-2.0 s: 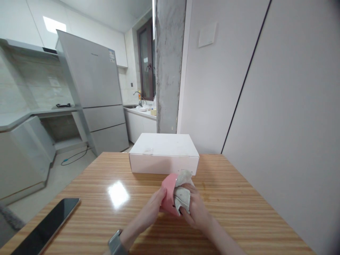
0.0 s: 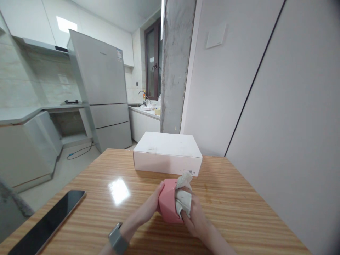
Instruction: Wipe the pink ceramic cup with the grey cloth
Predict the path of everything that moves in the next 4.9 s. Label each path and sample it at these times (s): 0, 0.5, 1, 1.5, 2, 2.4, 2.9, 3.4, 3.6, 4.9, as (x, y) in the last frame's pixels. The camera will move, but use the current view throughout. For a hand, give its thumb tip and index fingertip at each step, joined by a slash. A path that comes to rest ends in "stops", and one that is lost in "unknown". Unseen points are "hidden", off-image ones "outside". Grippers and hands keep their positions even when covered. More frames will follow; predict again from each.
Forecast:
pink ceramic cup: (169, 201) (161, 214) (163, 211) (165, 209) (164, 205) (172, 200) (166, 209) (168, 202) (167, 204) (167, 192)
grey cloth: (184, 195) (176, 215) (183, 202) (181, 210) (179, 209) (187, 199) (182, 212) (184, 205) (181, 206) (181, 196)
right hand: (179, 211)/(172, 199) (170, 240)/(163, 223) (179, 223)/(173, 210) (176, 230)/(171, 220) (174, 229)/(166, 214) (185, 215)/(176, 209) (175, 229)/(170, 223) (178, 229)/(171, 214) (177, 230)/(170, 215) (175, 211)/(171, 204)

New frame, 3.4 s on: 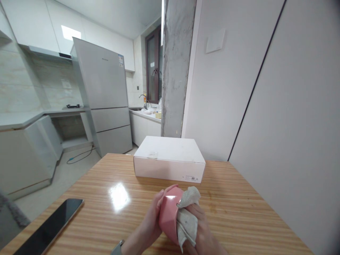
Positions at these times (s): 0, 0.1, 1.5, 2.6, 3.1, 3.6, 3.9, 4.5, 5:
pink ceramic cup: (170, 213) (168, 215) (169, 202) (169, 218) (165, 198) (173, 206) (175, 205) (174, 199) (173, 197)
grey cloth: (188, 217) (184, 218) (184, 206) (186, 224) (194, 195) (189, 197) stops
left hand: (166, 193)/(178, 188) (171, 192)/(182, 194) (167, 189)/(179, 190) (169, 193)/(182, 199) (152, 183)/(173, 187) (159, 188)/(182, 199) (161, 189)/(178, 193) (168, 193)/(166, 180) (182, 220)/(165, 180)
right hand: (182, 245)/(174, 226) (180, 246)/(173, 228) (177, 224)/(174, 215) (180, 241)/(173, 231) (202, 184)/(195, 182) (187, 195)/(180, 198) (188, 190)/(177, 192) (189, 193)/(181, 190) (188, 194)/(180, 192)

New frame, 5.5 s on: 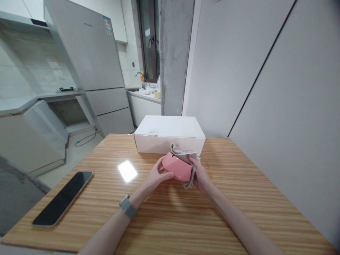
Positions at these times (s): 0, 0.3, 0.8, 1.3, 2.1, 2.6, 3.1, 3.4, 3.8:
pink ceramic cup: (177, 167) (179, 171) (180, 170) (177, 175) (179, 176) (182, 178) (180, 178) (179, 173) (180, 184)
left hand: (174, 173)/(171, 156) (183, 187)/(172, 157) (167, 162)/(169, 156) (173, 171)/(176, 164) (170, 165)/(176, 170) (169, 163)/(178, 173) (169, 166)/(172, 173) (172, 165)/(177, 166) (168, 165)/(177, 172)
right hand: (187, 155)/(181, 156) (191, 157)/(183, 156) (194, 158)/(189, 156) (191, 160)/(186, 156) (191, 159)/(187, 156) (194, 160)/(189, 156) (191, 161)/(186, 158) (193, 161)/(190, 156) (188, 164)/(184, 161)

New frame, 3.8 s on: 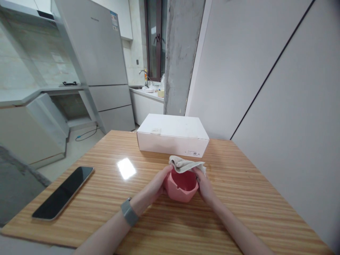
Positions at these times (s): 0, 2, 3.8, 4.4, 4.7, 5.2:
pink ceramic cup: (182, 185) (180, 179) (180, 178) (178, 168) (180, 169) (183, 171)
grey cloth: (188, 166) (195, 170) (191, 166) (193, 168) (196, 166) (201, 167)
left hand: (171, 165)/(179, 173) (171, 161)/(183, 167) (174, 166)/(179, 165) (185, 183)/(171, 153) unknown
right hand: (192, 165)/(187, 162) (195, 162)/(186, 163) (194, 164)/(188, 162) (196, 167)/(190, 162) (199, 162)/(192, 161) (203, 164)/(193, 162)

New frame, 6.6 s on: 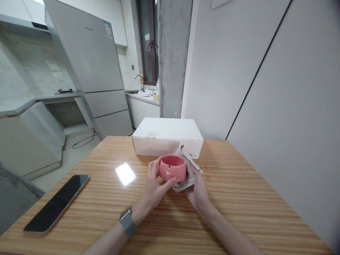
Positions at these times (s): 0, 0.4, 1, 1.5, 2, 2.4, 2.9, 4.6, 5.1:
pink ceramic cup: (173, 169) (177, 178) (171, 169) (177, 179) (163, 168) (173, 170) (168, 169) (177, 179) (174, 171)
grey cloth: (189, 171) (190, 166) (186, 174) (191, 171) (190, 172) (189, 173) (184, 176) (191, 168) (190, 174)
left hand: (174, 176)/(163, 157) (178, 188)/(169, 158) (166, 170)/(160, 156) (181, 189)/(173, 159) (171, 173)/(157, 156) (174, 177)/(162, 154) (176, 180)/(162, 156) (180, 196)/(171, 158) (175, 179)/(165, 156)

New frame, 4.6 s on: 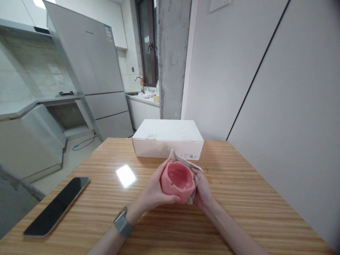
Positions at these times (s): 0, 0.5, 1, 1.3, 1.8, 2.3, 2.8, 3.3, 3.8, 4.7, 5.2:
pink ceramic cup: (178, 181) (175, 173) (176, 181) (172, 176) (179, 180) (172, 174) (178, 178) (171, 173) (182, 179) (179, 175) (175, 180)
grey cloth: (191, 170) (190, 176) (191, 171) (188, 175) (193, 168) (190, 170) (192, 169) (188, 170) (191, 163) (194, 168) (188, 166)
left hand: (181, 198)/(171, 159) (175, 181)/(165, 158) (183, 200)/(174, 163) (180, 186)/(163, 158) (183, 199)/(170, 158) (181, 189)/(163, 159) (179, 192)/(170, 159) (180, 187)/(162, 158) (182, 192)/(170, 159) (176, 183)/(168, 160) (180, 195)/(169, 160)
right hand: (190, 168)/(186, 168) (189, 167)/(185, 164) (189, 168)/(184, 168) (186, 169)/(180, 164) (192, 167)/(186, 167) (189, 166)/(183, 164) (191, 167)/(186, 166) (188, 166)/(182, 162) (193, 166)/(188, 166) (193, 167)/(189, 164) (188, 167)/(183, 166)

